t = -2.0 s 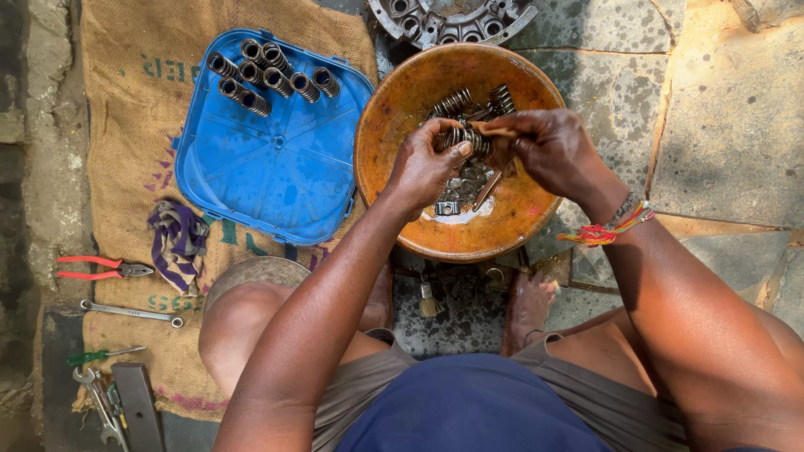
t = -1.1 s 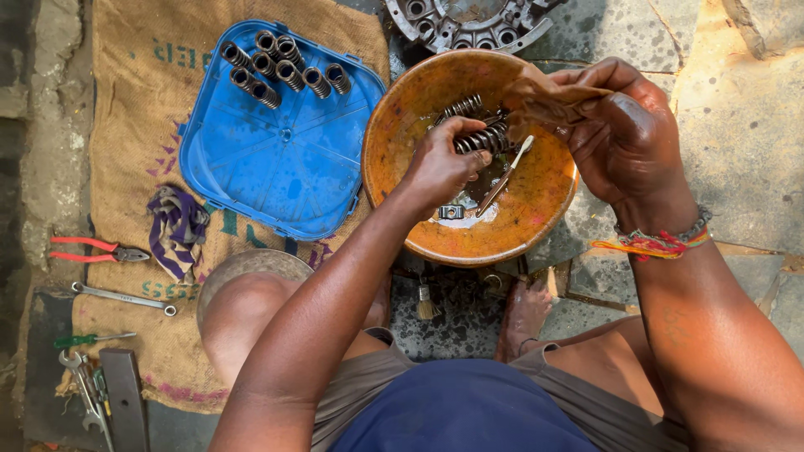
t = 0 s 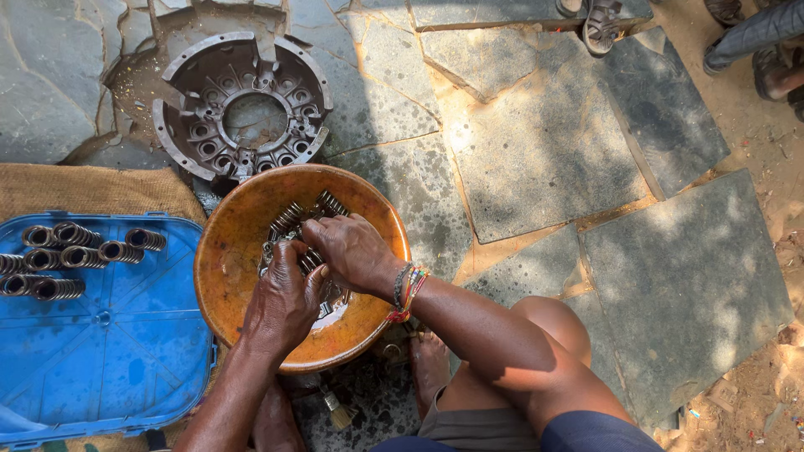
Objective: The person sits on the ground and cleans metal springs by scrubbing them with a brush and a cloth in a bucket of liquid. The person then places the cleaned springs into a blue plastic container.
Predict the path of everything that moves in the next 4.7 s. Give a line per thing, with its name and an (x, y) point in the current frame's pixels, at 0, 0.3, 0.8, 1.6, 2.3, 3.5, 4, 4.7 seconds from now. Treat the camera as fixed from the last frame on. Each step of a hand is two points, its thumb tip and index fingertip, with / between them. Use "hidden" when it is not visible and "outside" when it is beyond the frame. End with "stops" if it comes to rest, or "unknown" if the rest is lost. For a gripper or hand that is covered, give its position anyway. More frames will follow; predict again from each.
metal coil spring: (309, 260) (305, 259) (308, 255) (319, 268) (323, 274) (300, 262) (302, 259) (275, 232)
brown cloth rag: hidden hidden hidden hidden (352, 300) (315, 260) (310, 252) (323, 238)
left hand: (321, 267)/(300, 248) (304, 252)/(297, 255) (317, 266)/(305, 242) (331, 270)/(312, 267) (336, 277)/(316, 265) (306, 260)/(305, 261) (313, 257)/(308, 265) (281, 252)/(258, 241)
right hand: (315, 262)/(315, 241) (308, 260)/(303, 236) (317, 270)/(313, 242) (327, 269)/(332, 254) (334, 286)/(329, 265) (316, 251)/(303, 249) (307, 235)/(311, 235) (333, 234)/(327, 217)

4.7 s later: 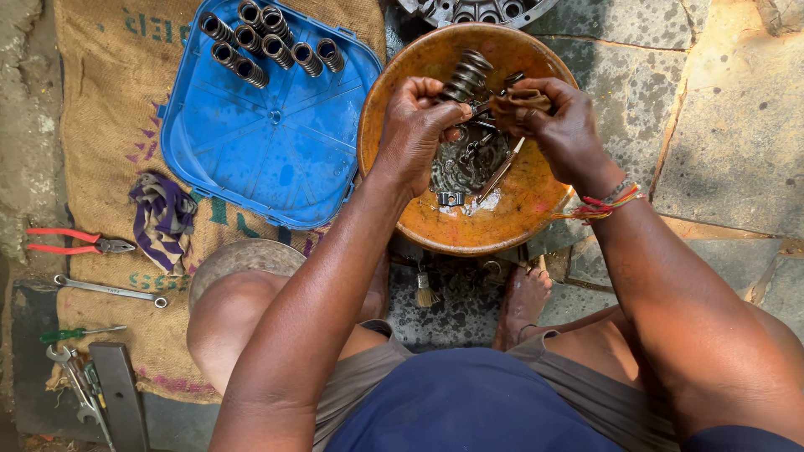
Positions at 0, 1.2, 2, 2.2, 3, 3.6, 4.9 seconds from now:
metal coil spring: (465, 79) (432, 63) (481, 97) (480, 118) (489, 128) (505, 108) (484, 103)
brown cloth rag: (519, 108) (487, 124) stops
white toothbrush: (499, 173) (470, 192) (493, 161) (473, 195) (495, 183) (521, 156) (545, 187)
left hand: (462, 105)/(440, 82) (394, 22)/(432, 33) (456, 59)/(478, 70) (460, 62)/(494, 75) (456, 72)/(503, 79) (480, 76)/(522, 85) (456, 65)/(479, 63)
right hand: (518, 111)/(518, 87) (484, 204)/(474, 187) (507, 175)/(490, 136) (483, 193)/(468, 163) (502, 196)/(494, 166) (539, 175)/(520, 142) (549, 176)/(528, 140)

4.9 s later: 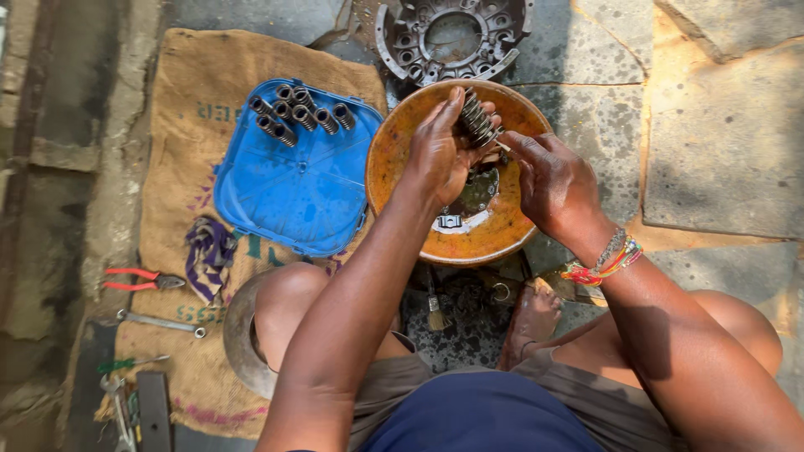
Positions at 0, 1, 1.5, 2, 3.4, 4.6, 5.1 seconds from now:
metal coil spring: (475, 119) (474, 128) (456, 123) (463, 116) (480, 144) (465, 157) (445, 143)
white toothbrush: (505, 147) (510, 142) (484, 151) (492, 124) (496, 168) (493, 165) (481, 162)
left hand: (450, 91)/(470, 93) (463, 120)/(468, 112) (449, 114)/(451, 104) (452, 109)/(457, 101) (470, 141)/(479, 109) (480, 139)/(469, 136) (447, 120)/(440, 137)
right hand: (524, 161)/(502, 132) (539, 143)/(522, 130) (503, 168)/(481, 143) (524, 152)/(495, 123) (497, 165)/(497, 168) (488, 175)/(495, 176) (491, 178)/(499, 176)

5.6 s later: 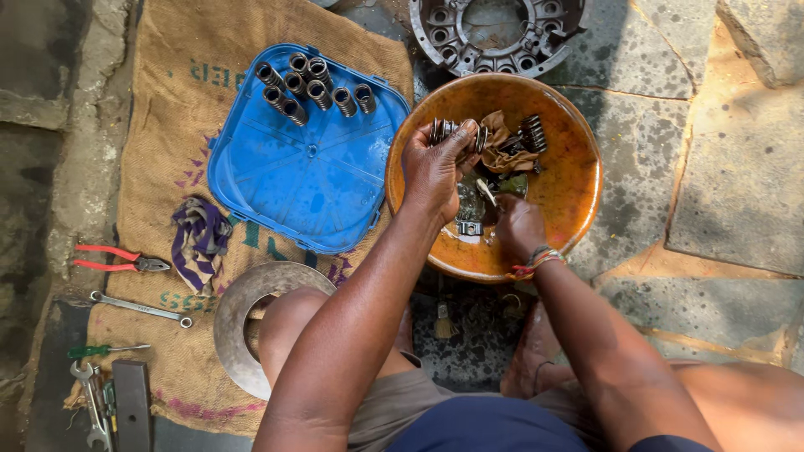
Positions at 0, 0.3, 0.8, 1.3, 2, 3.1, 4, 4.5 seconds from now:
metal coil spring: (457, 134) (445, 131) (448, 126) (459, 127) (469, 132) (482, 135) (471, 151) (462, 142)
white toothbrush: (489, 195) (485, 179) (490, 172) (475, 184) (489, 168) (511, 163) (484, 203) (505, 148)
left hand: (471, 126)/(456, 117) (444, 111)/(434, 106) (456, 112)/(442, 98) (482, 107)/(474, 97) (484, 107)/(484, 103) (486, 106)/(491, 107) (448, 115)/(472, 121) (440, 111)/(456, 109)
right hand: (504, 201)/(495, 202) (498, 199)/(488, 175) (499, 196)/(486, 163) (486, 212)/(473, 161) (504, 202)/(489, 157) (523, 198)/(508, 164) (498, 223)/(488, 205) (513, 182)/(510, 140)

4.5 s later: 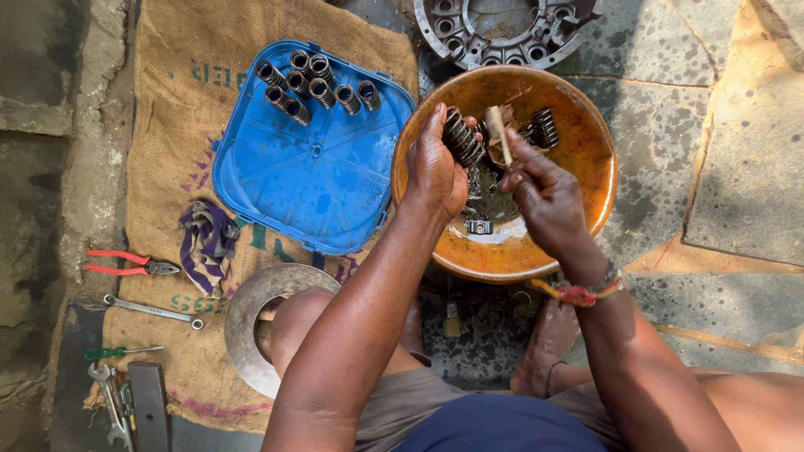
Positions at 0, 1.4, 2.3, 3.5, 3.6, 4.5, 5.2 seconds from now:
metal coil spring: (460, 137) (479, 117) (473, 125) (496, 120) (489, 133) (488, 136) (494, 134)
white toothbrush: (504, 143) (495, 148) (481, 171) (495, 117) (486, 158) (507, 133) (515, 132)
left hand: (437, 106)/(453, 103) (450, 101)/(464, 99) (435, 108)/(489, 114) (450, 103)/(496, 105) (443, 105)/(496, 116) (446, 107)/(489, 114) (453, 110)/(501, 115)
right hand: (513, 179)/(509, 135) (501, 189)/(495, 143) (493, 213)/(484, 171) (504, 173)/(501, 119) (492, 207)/(488, 157) (513, 177)/(509, 128) (514, 181)/(515, 136)

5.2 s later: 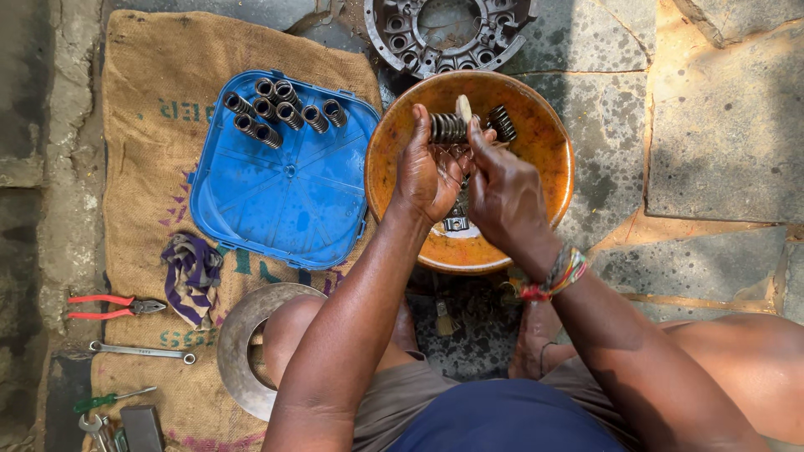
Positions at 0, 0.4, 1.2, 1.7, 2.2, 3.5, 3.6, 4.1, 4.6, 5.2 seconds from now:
metal coil spring: (452, 128) (455, 135) (428, 140) (410, 139) (411, 151) (430, 160) (428, 176) (427, 159) (414, 155) (409, 146)
white toothbrush: (467, 121) (464, 118) (464, 189) (449, 191) (439, 145) (452, 152) (449, 166) (440, 169) (454, 209) (461, 151)
left hand: (411, 111)/(456, 111) (415, 115)/(457, 109) (392, 121)/(427, 126) (385, 131)/(412, 116) (386, 132)/(409, 125) (390, 115)/(436, 119) (383, 119)/(437, 126) (360, 125)/(424, 132) (366, 118)/(409, 126) (384, 113)/(404, 110)
right hand: (474, 165)/(468, 123) (474, 165)/(468, 122) (476, 226)/(468, 197) (460, 206)/(451, 190) (452, 180)/(433, 145) (478, 194)/(452, 161) (477, 193)/(451, 160) (470, 198)/(446, 154) (470, 217)/(455, 201) (471, 182)/(464, 142)

